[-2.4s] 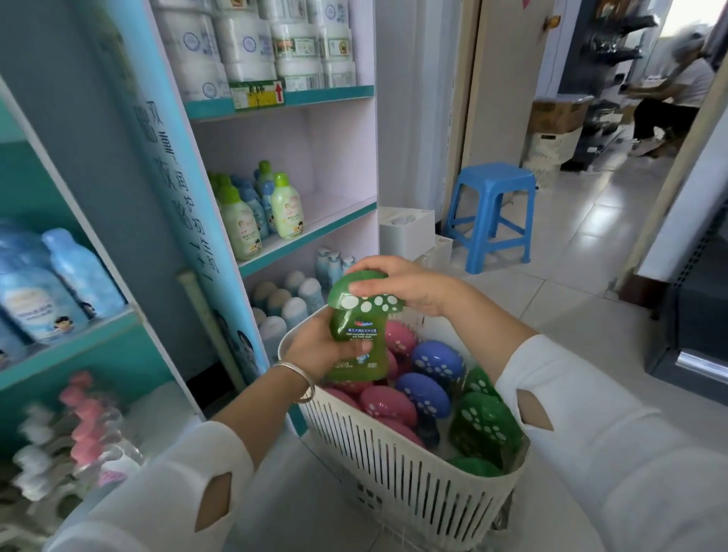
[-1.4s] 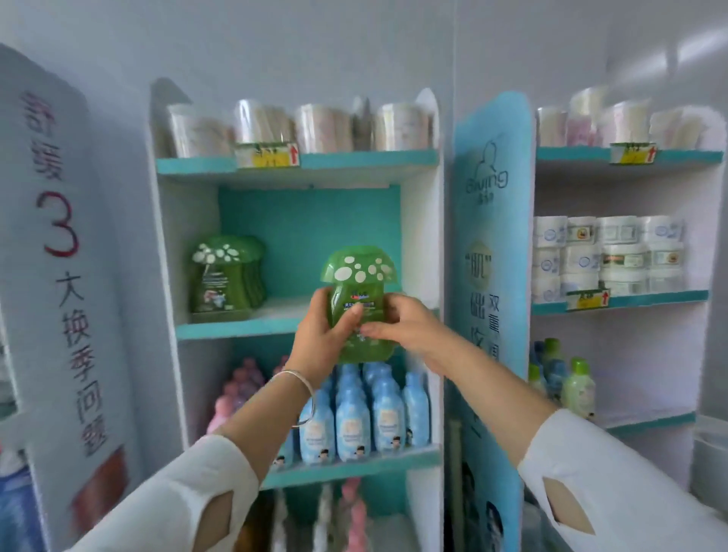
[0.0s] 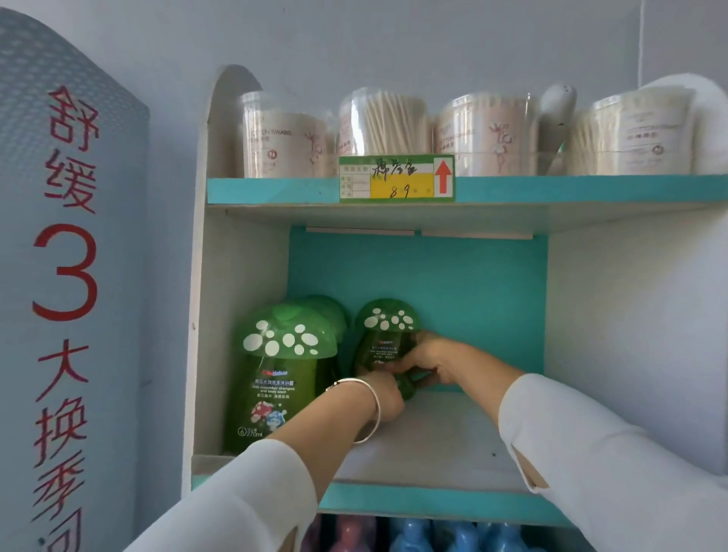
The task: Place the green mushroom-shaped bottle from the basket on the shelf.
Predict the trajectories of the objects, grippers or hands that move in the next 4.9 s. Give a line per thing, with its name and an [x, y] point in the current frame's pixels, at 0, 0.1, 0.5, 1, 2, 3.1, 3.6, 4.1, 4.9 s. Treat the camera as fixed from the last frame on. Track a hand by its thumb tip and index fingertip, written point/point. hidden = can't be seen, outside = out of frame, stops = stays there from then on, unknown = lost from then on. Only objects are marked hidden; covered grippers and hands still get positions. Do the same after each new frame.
green mushroom-shaped bottle: [386, 347] [385, 349] [387, 350] [393, 380] stops
left hand: [388, 385]/[381, 373] [390, 385]/[381, 373] [392, 391]/[381, 371] [447, 394]/[445, 377] unknown
right hand: [383, 372]/[388, 352] [384, 372]/[391, 357] [395, 381]/[411, 375] [445, 377]/[457, 377] unknown

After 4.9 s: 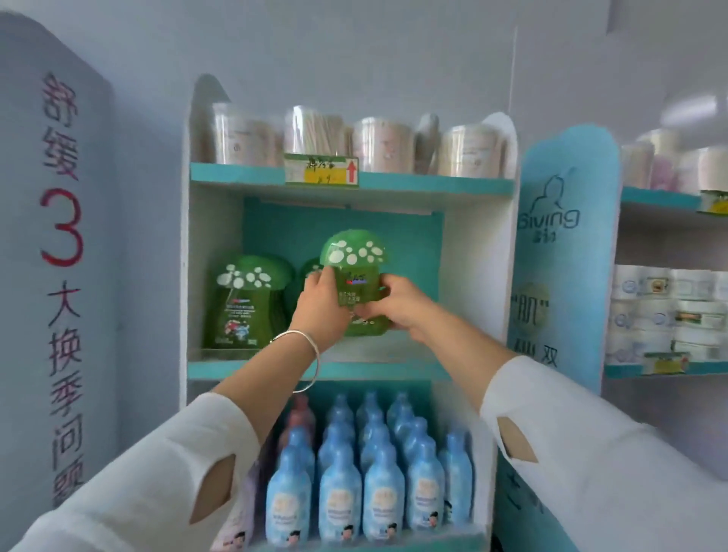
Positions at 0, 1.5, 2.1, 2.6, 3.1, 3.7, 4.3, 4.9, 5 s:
green mushroom-shaped bottle: [355, 282] [315, 295] stops
green mushroom-shaped bottle: outside outside outside outside outside outside [599, 416] [406, 292] [390, 278]
left hand: [343, 304]/[339, 282] [386, 317]/[388, 305] outside outside outside outside [611, 450]/[565, 410] [413, 326]/[373, 272] [404, 318]/[355, 258]
right hand: [348, 316]/[353, 289] [390, 314]/[388, 312] outside outside outside outside [612, 449]/[606, 442] [405, 312]/[405, 305] [385, 298]/[390, 291]

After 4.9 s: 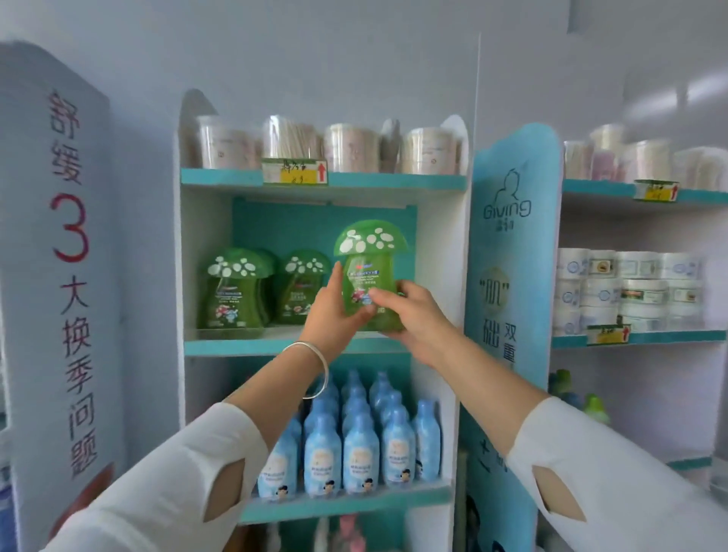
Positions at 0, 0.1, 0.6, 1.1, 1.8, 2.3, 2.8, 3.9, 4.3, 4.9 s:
green mushroom-shaped bottle: [370, 275] [355, 263] [323, 275] [304, 289] stops
green mushroom-shaped bottle: outside outside outside outside outside outside outside outside outside [599, 483]
left hand: [375, 304]/[342, 259] [368, 298]/[326, 248] [294, 299]/[301, 259] [291, 312]/[281, 286] [325, 317]/[324, 311] [507, 396]/[502, 385] outside outside outside [597, 464]/[557, 424]
right hand: [367, 291]/[369, 286] [351, 281]/[356, 275] [323, 295]/[327, 285] [298, 312]/[310, 306] [327, 307]/[332, 296] [503, 397]/[502, 389] outside outside outside [594, 520]/[577, 484]

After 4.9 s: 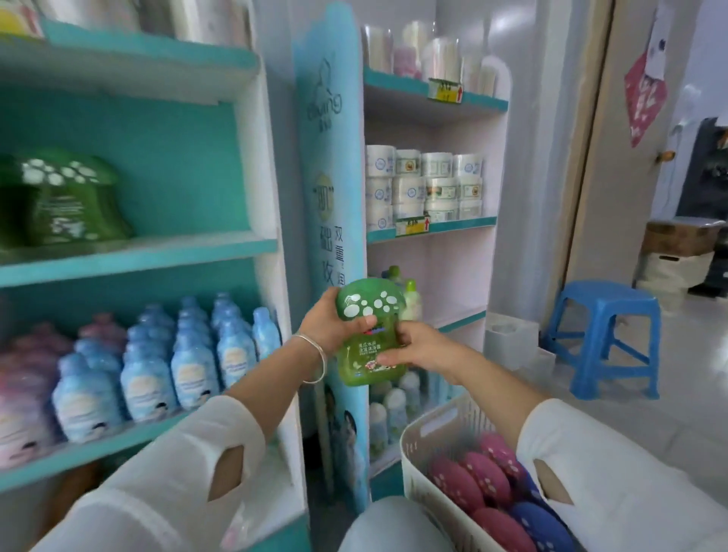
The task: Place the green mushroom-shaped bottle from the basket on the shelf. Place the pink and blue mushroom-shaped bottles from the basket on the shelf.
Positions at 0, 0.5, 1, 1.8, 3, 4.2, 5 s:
green mushroom-shaped bottle: [371, 331] [180, 199] [68, 202] [57, 202] hidden hidden hidden
pink mushroom-shaped bottle: [456, 484] [456, 484] [456, 484] [456, 484] [456, 484] [456, 459] [453, 407]
left hand: [380, 321]/[357, 298] [149, 226]/[142, 198] [35, 238]/[29, 200] [63, 234]/[20, 193] [472, 438]/[477, 442] [442, 436]/[444, 411] [459, 418]/[441, 393]
right hand: [380, 363]/[374, 342] [176, 232]/[187, 209] [75, 233]/[88, 214] [71, 234]/[106, 225] [481, 439]/[469, 442] [453, 454]/[456, 429] [485, 385]/[472, 393]

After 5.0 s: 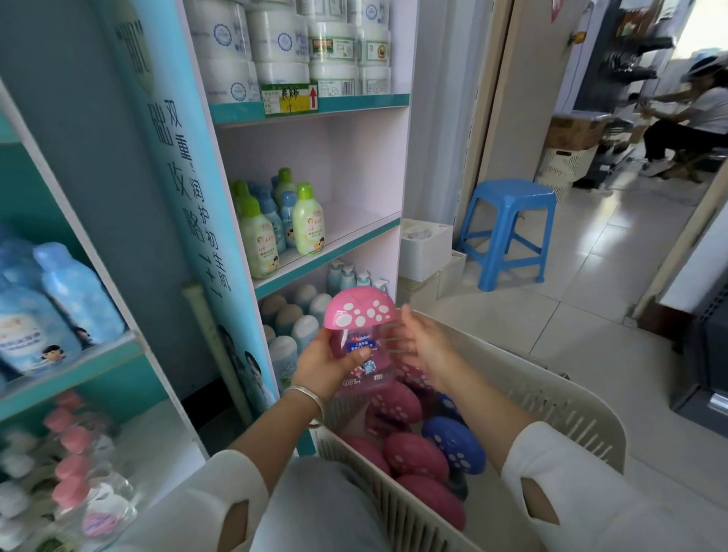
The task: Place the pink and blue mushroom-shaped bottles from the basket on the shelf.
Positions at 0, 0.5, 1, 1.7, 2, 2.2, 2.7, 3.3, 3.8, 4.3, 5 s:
pink mushroom-shaped bottle: [361, 339] [310, 314] outside outside outside outside outside outside stops
pink mushroom-shaped bottle: [394, 410] [394, 410] [394, 410] [394, 410] [394, 410] [394, 410] [394, 410] [394, 410] [394, 410] [394, 410] [393, 388]
left hand: [367, 351]/[347, 323] [322, 325]/[296, 296] [9, 248]/outside outside outside outside outside outside [279, 288]/[284, 277] [361, 368]/[367, 360] [351, 368]/[353, 359]
right hand: [397, 307]/[383, 318] [343, 327]/[321, 317] outside outside outside outside outside outside [313, 273]/[298, 265] [390, 382]/[387, 385] [377, 384]/[379, 356]

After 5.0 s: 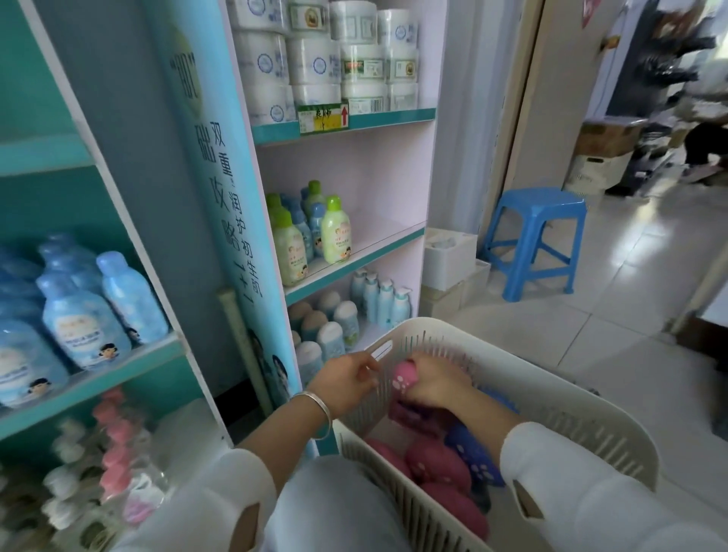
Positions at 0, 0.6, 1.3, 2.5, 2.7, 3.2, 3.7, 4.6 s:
pink mushroom-shaped bottle: [416, 396] [305, 300] [7, 163] outside stops
left hand: [375, 375]/[377, 365] [322, 353]/[301, 292] outside outside outside outside outside [360, 334]/[362, 319]
right hand: [400, 392]/[402, 364] [289, 253]/[305, 212] outside outside outside outside outside [401, 328]/[395, 318]

